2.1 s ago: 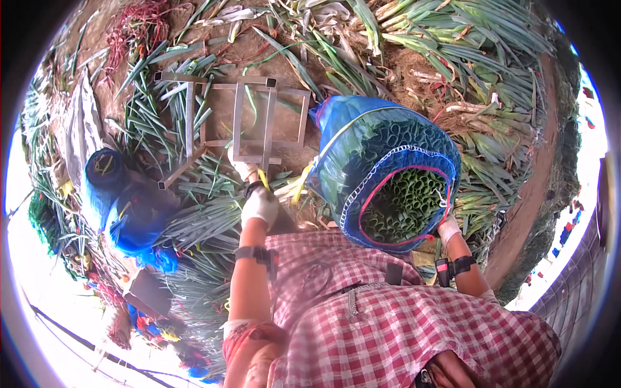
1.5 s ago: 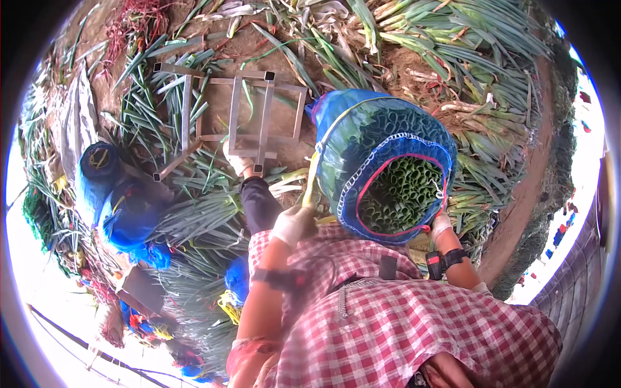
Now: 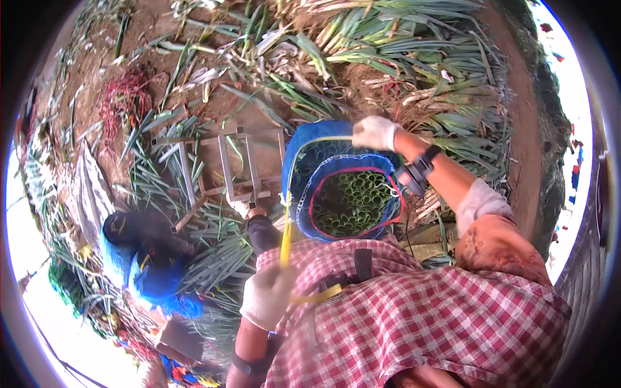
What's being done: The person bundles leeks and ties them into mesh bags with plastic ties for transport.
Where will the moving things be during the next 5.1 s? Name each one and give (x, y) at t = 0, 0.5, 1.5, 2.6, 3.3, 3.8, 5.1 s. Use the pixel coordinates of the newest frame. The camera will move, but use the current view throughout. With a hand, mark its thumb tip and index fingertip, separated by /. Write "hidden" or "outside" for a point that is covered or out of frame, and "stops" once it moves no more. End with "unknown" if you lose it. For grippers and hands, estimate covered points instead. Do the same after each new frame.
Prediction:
blue mesh bag of leeks: (342, 179) (370, 179) (395, 180) (362, 178) (376, 175) (382, 179) (475, 202)
yellow plastic tie: (287, 238) (287, 286) (374, 157) (309, 203) (316, 191) (315, 156) (443, 144)
red plastic tie: (374, 172) (374, 172) (374, 172) (376, 196) (381, 199) (388, 201) (451, 139)
left hand: (286, 274)/(291, 275) (286, 332)/(294, 334) (262, 224)/(245, 189) (289, 180)/(304, 189) (291, 175)/(292, 227) (320, 150)/(321, 195) (414, 164)/(402, 194)
right hand: (354, 143)/(358, 142) (294, 263)/(276, 244) (388, 200)/(355, 211) (383, 201)/(381, 202) (388, 195)/(380, 199) (386, 226)/(391, 222) (530, 93)/(509, 125)

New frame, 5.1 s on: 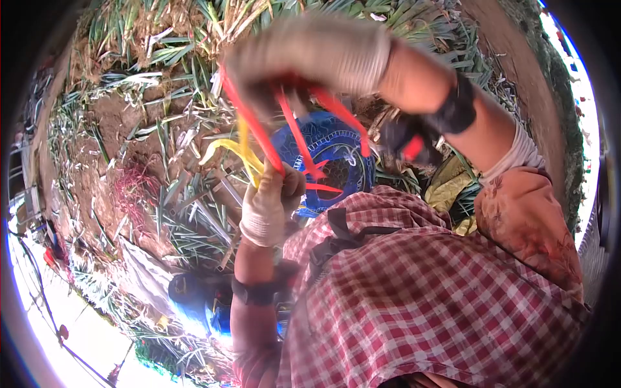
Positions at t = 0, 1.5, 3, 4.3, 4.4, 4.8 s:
blue mesh bag of leeks: (325, 163) (295, 163) (302, 173) (299, 172) (299, 172) (284, 196)
yellow plastic tie: (243, 155) (242, 119) (277, 212) (261, 223) (263, 225) (258, 223)
red plastic tie: (291, 121) (269, 104) (254, 208) (258, 241) (256, 241) (218, 210)
left hand: (270, 163)/(289, 183) (320, 169)/(311, 166) (271, 213)/(284, 214) (268, 225)/(281, 226) (268, 228)/(281, 227) (273, 216)/(290, 222)
right hand: (235, 75)/(259, 106) (245, 153)/(258, 169) (295, 169)/(295, 164) (286, 211)/(283, 203) (283, 212)/(284, 206) (263, 205)/(279, 211)

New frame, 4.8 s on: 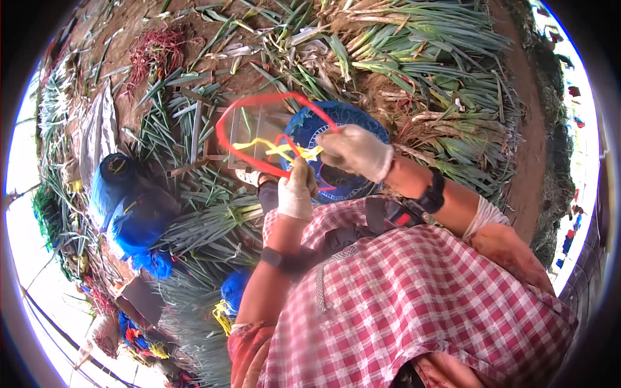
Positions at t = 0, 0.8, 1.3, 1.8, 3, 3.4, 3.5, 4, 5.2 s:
blue mesh bag of leeks: (335, 147) (355, 139) (346, 146) (328, 146) (328, 151) stops
yellow plastic tie: (286, 149) (400, 96) (202, 112) (244, 143) (322, 148) (268, 147) (278, 139) (343, 164) (322, 162)
red plastic tie: (257, 107) (392, 104) (244, 109) (339, 120) (331, 153) (368, 108) (305, 156) (337, 150) (322, 165)
left hand: (298, 157)/(306, 176) (346, 157)/(327, 140) (323, 130)/(335, 148) (300, 141)/(319, 153) (293, 147)/(296, 155) (312, 146)/(314, 144) (319, 144)/(319, 155) (289, 147)/(301, 152) (293, 170)/(288, 175)
right hand: (319, 136)/(327, 153) (485, 37)/(459, 68) (198, 60)/(201, 31) (350, 182)/(357, 187) (338, 127)/(333, 123) (277, 148)/(284, 149) (291, 148)/(295, 149) (381, 164)/(386, 163) (358, 137)/(359, 135)

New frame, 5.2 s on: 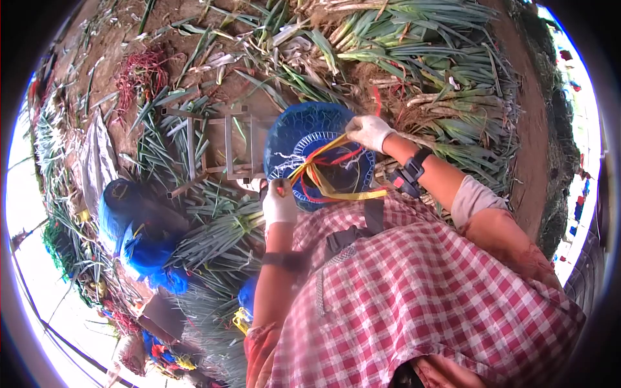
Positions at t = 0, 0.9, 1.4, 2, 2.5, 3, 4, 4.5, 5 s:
blue mesh bag of leeks: (320, 155) (320, 146) (321, 150) (348, 139) (346, 138) (351, 137) (350, 135) (345, 135) (345, 136)
yellow plastic tie: (315, 167) (326, 187) (312, 168) (340, 151) (327, 143) (331, 147) (338, 154) stops
red plastic tie: (315, 170) (314, 163) (321, 160) (356, 148) (354, 144) (352, 156) (343, 155) (337, 145) (344, 151)
left hand: (286, 179)/(283, 184) (306, 163)/(303, 163) (295, 169)/(281, 156) (325, 169)/(311, 152) (322, 159)/(305, 148) (343, 159)/(345, 151) (337, 155)/(337, 138) (320, 152)/(313, 135) (327, 156)/(315, 135)
right hand: (349, 136)/(350, 133) (318, 173)/(319, 171) (321, 165)/(327, 168) (346, 156)/(346, 156) (339, 145)/(336, 152) (371, 193)/(375, 167) (343, 155)/(347, 157) (334, 137)/(340, 144) (359, 161)/(364, 162)

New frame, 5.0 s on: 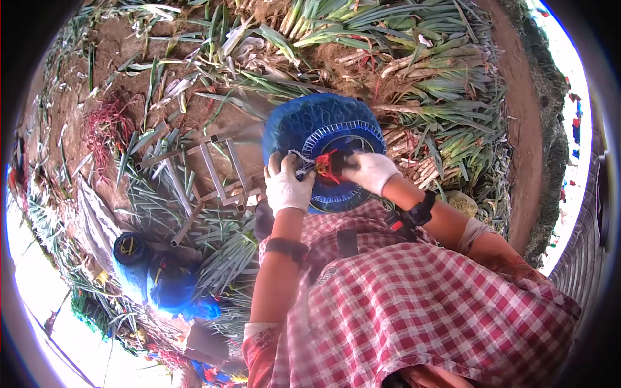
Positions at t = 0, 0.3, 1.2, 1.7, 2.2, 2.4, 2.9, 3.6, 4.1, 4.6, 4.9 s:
blue mesh bag of leeks: (323, 147) (313, 149) (300, 155) (317, 152) (317, 147) (315, 148) (310, 147) (306, 139) (300, 145) (296, 153) (296, 158)
left hand: (310, 174)/(291, 156) (307, 172)/(289, 157) (308, 180)/(286, 160) (293, 171)/(264, 164) (302, 208)/(279, 200) (296, 216)/(273, 213) (270, 216)/(258, 220) (302, 176)/(298, 181) (294, 172)/(291, 177) (288, 169)/(286, 174) (285, 170)/(283, 175)
right hand: (345, 172)/(351, 169) (328, 163)/(325, 161) (338, 141)/(339, 150) (353, 120)/(362, 101) (359, 164)/(372, 142) (351, 173)/(363, 149) (338, 166)/(344, 139) (325, 185)/(320, 161) (330, 178)/(322, 170) (299, 127)/(296, 127) (302, 121)/(299, 124)

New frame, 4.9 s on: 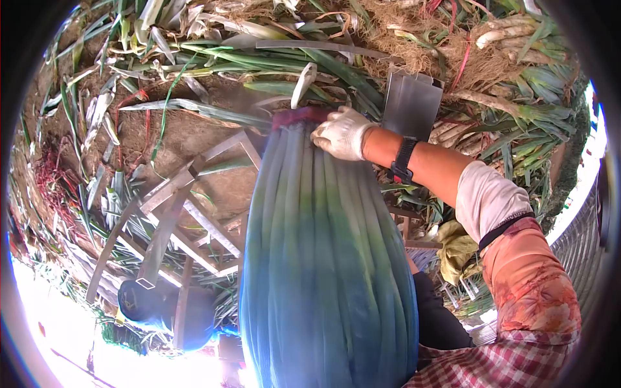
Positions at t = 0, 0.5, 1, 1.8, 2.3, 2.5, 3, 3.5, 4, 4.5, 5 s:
blue mesh bag of leeks: (325, 257) (328, 246) (326, 249) (328, 248) (325, 253) (326, 265) (350, 318) (410, 334) outside outside outside
left hand: (310, 311)/(305, 302) (308, 302)/(305, 292) (301, 303)/(299, 292) (301, 298)/(299, 286) (297, 300)/(296, 287) (298, 310)/(297, 293) (343, 374)/(352, 343) outside/(411, 366) outside/(435, 378) outside outside
right hand: (323, 139)/(316, 138) (322, 137)/(332, 128) (316, 131)/(327, 125) (313, 118)/(322, 110) (330, 83)/(336, 84) (357, 129)/(359, 118) outside/(409, 351) outside outside outside outside

